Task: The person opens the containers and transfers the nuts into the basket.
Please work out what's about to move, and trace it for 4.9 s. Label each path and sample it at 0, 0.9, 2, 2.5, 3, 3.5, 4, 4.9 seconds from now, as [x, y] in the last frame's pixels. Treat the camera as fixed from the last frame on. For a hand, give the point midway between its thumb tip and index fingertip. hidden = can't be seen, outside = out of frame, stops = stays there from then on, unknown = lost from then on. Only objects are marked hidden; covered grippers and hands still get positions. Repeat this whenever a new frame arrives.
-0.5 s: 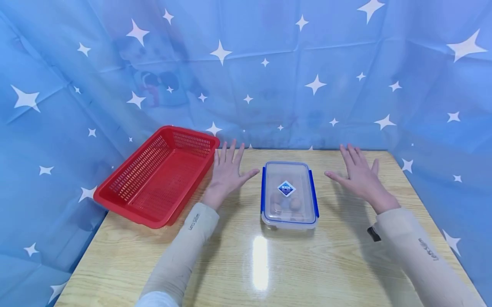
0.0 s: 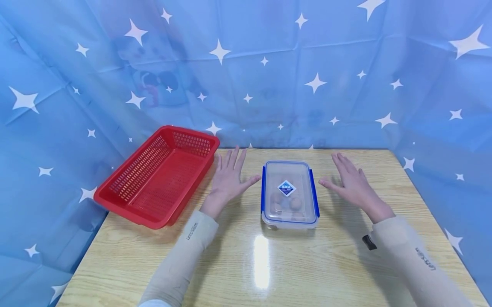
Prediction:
left hand: [258, 163] [271, 184] [272, 191] unknown
right hand: [334, 167] [320, 182] [312, 177] [313, 180] [314, 181] [314, 183] [313, 182] [319, 184]

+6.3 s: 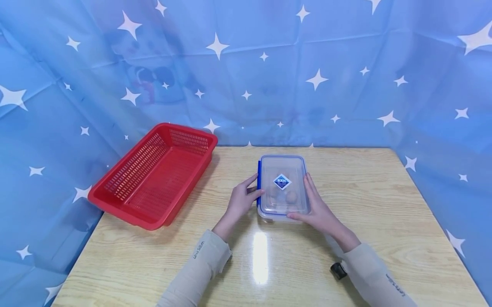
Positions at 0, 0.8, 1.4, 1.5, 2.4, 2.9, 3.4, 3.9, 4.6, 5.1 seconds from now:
clear plastic lid with blue seal: [284, 184] [284, 184] [284, 184] [284, 184] [283, 186] [278, 186] [278, 185] [280, 179] [283, 171] [288, 163]
left hand: [267, 181] [265, 181] [264, 181] [263, 181] [265, 189] [262, 191] [262, 191] [262, 186] [264, 176] [265, 170]

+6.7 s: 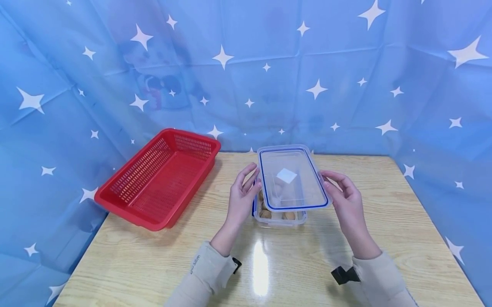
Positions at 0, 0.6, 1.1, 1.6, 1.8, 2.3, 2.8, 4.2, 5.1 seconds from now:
clear plastic lid with blue seal: [291, 177] [299, 181] [311, 184] [325, 185] [334, 187] [348, 197] [352, 209] [349, 211] [349, 211]
left hand: [264, 174] [274, 178] [287, 183] [300, 186] [308, 188] [337, 201] [348, 213] [342, 190] [302, 187]
right hand: [331, 177] [340, 182] [352, 186] [367, 189] [375, 192] [387, 202] [388, 211] [370, 194] [323, 192]

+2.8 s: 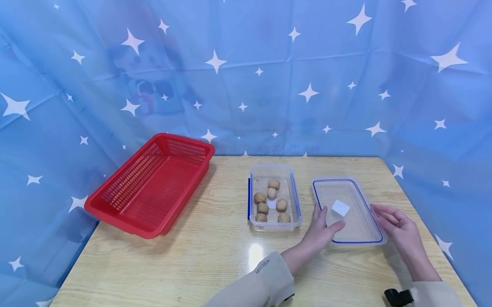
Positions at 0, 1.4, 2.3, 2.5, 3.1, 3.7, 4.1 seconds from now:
left hand: [342, 214] [336, 191] [296, 189] [296, 196] [298, 208] [297, 217] [297, 219]
right hand: [380, 210] [362, 195] [317, 193] [311, 197] [302, 206] [300, 208] unknown

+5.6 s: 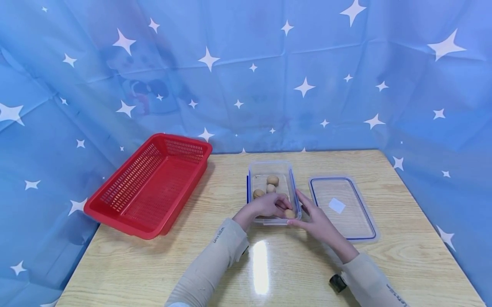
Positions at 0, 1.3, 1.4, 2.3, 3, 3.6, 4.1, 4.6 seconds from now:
round brown walnut: [290, 214] [280, 191] [278, 190] [267, 181] [250, 166] [215, 147] [192, 149] [192, 164]
left hand: [295, 214] [286, 190] [284, 189] [274, 179] [255, 165] [219, 146] [196, 148] [197, 162]

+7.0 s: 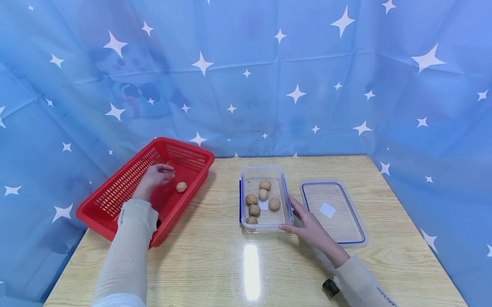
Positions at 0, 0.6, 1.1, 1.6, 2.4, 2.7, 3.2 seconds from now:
left hand: [179, 171] [184, 155] [188, 144] [198, 139] [218, 142] [224, 147] [238, 157]

